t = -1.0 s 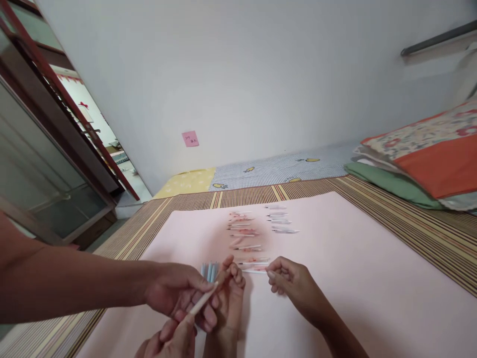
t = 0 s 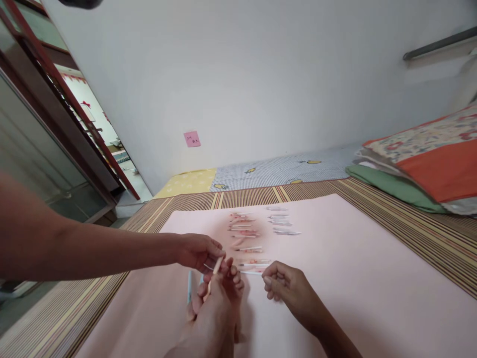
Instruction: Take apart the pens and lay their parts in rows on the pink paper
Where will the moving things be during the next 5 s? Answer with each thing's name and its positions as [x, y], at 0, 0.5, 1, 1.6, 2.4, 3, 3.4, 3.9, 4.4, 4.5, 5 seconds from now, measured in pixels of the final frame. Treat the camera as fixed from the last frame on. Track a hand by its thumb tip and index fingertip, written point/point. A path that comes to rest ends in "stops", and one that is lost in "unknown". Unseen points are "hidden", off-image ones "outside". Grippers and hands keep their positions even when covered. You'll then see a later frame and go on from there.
peach pen with brown end: [216, 270] [216, 270] [227, 259] [228, 260] [246, 265] [244, 252] [241, 255] [246, 263] [242, 256] [240, 253] [245, 254]
left hand: [227, 255]/[220, 253] [234, 247]/[231, 251] [227, 245]/[223, 247] [224, 246]/[222, 250] [233, 251]/[234, 259] [233, 245]/[235, 253] [242, 247]/[242, 248] [240, 247]/[240, 247] [240, 246]/[239, 247] [240, 246]/[240, 246] [246, 244]/[251, 243]
right hand: [263, 276]/[266, 284] [258, 274]/[261, 289] [257, 282]/[261, 292] [255, 304]/[255, 300] [258, 278]/[259, 292] [271, 263]/[259, 280] [270, 262]/[256, 284] [277, 260]/[257, 278] unknown

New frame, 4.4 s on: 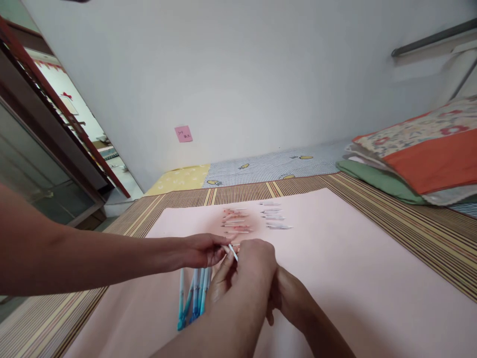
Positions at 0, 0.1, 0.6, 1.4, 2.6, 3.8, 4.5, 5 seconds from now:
peach pen with brown end: [234, 254] [232, 251] [236, 252] [257, 267] stops
left hand: [232, 243]/[232, 244] [232, 243]/[233, 242] [239, 241]/[243, 240] [231, 260]/[229, 266] [206, 274]/[228, 282] [227, 248]/[230, 240] [245, 263]/[248, 259] [230, 250]/[242, 243]

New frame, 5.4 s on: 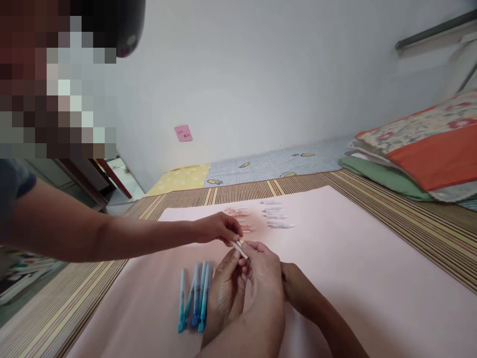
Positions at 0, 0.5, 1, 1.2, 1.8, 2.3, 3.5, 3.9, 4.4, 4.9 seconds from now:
peach pen with brown end: [241, 250] [241, 250] [241, 250] [293, 228] [288, 230] [288, 232] stops
peach pen with brown bear end: hidden hidden hidden hidden hidden hidden [220, 312] [221, 297] [244, 276] [256, 270]
left hand: [241, 242]/[242, 237] [255, 223]/[254, 223] [235, 253]/[234, 246] [242, 252]/[241, 246] [246, 255]/[247, 255] [274, 234]/[270, 229] [192, 330]/[196, 318] [184, 333]/[190, 324] [234, 265]/[238, 265] [250, 275]/[252, 271]

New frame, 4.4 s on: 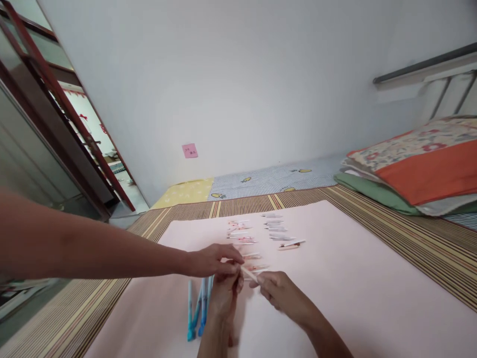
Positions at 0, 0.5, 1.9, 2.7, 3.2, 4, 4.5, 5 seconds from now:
peach pen with brown bear end: [252, 275] [262, 271] [271, 272] [271, 271] [271, 270] [267, 267] stops
peach pen barrel: hidden hidden hidden [250, 264] [240, 262] [249, 267] [243, 267] [250, 267]
left hand: [244, 263]/[247, 264] [256, 276]/[258, 272] [253, 257]/[257, 272] [244, 255]/[243, 264] [231, 253]/[233, 264] [248, 256]/[247, 254] [242, 256]/[240, 260] [226, 248]/[225, 254]
right hand: [255, 277]/[254, 291] [264, 272]/[264, 285] [273, 274]/[271, 282] [271, 274]/[267, 278] [274, 273]/[270, 279] [266, 268]/[263, 274] [267, 277]/[263, 279] [265, 268]/[270, 276]

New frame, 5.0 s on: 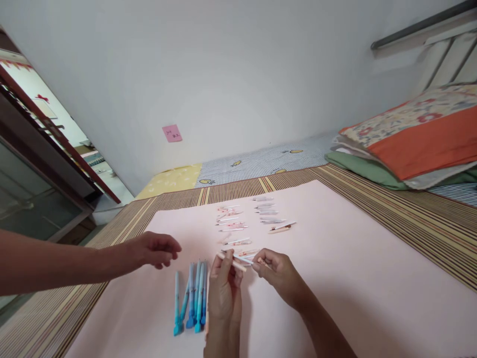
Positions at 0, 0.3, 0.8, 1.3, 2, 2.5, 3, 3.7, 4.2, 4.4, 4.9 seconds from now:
peach pen with brown bear end: [253, 263] [270, 260] [274, 261] [275, 262] [275, 262] [275, 263] [277, 263] [285, 255] [308, 241] [320, 239] [306, 240]
peach pen barrel: [234, 264] [235, 260] [234, 260] [234, 260] [234, 260] [236, 260] [244, 264] [248, 265] [273, 258] [277, 245] [284, 239]
left hand: [204, 244]/[204, 251] [205, 252]/[209, 237] [202, 261]/[200, 256] [225, 256]/[226, 252] [227, 260]/[227, 257] [230, 258]/[230, 256] [237, 260]/[238, 260] [240, 260]/[243, 261] [273, 256]/[268, 257] [285, 239]/[282, 242] [297, 238]/[302, 239]
right hand: [252, 263]/[257, 270] [269, 260]/[275, 267] [275, 262]/[282, 270] [276, 264]/[282, 271] [275, 262]/[282, 269] [279, 265]/[282, 271] [283, 263]/[283, 269] [286, 255]/[287, 262] [318, 235]/[325, 245] [336, 233]/[339, 242] [318, 239]/[319, 243]

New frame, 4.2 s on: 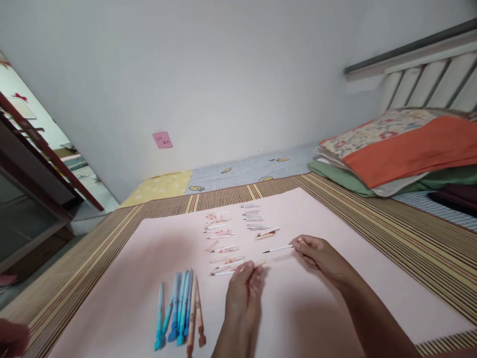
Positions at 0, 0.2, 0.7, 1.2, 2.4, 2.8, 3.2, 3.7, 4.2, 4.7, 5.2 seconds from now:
peach pen with brown bear end: [289, 247] [300, 244] [290, 245] [276, 243] [274, 248] stops
peach pen barrel: [258, 265] [262, 251] [269, 245] [266, 242] [272, 245] stops
peach pen with brown bear end: [200, 313] [200, 313] [200, 313] [200, 313] [200, 313] [200, 313] [200, 313] [201, 295] [228, 300] [231, 269] [227, 272]
left hand: [254, 262]/[250, 263] [265, 246]/[263, 248] [278, 244]/[282, 244] [271, 244]/[278, 246] [249, 307]/[250, 299] unknown
right hand: [291, 241]/[298, 250] [308, 239]/[311, 247] [296, 244]/[297, 248] [285, 244]/[283, 245] [294, 319]/[289, 320] unknown

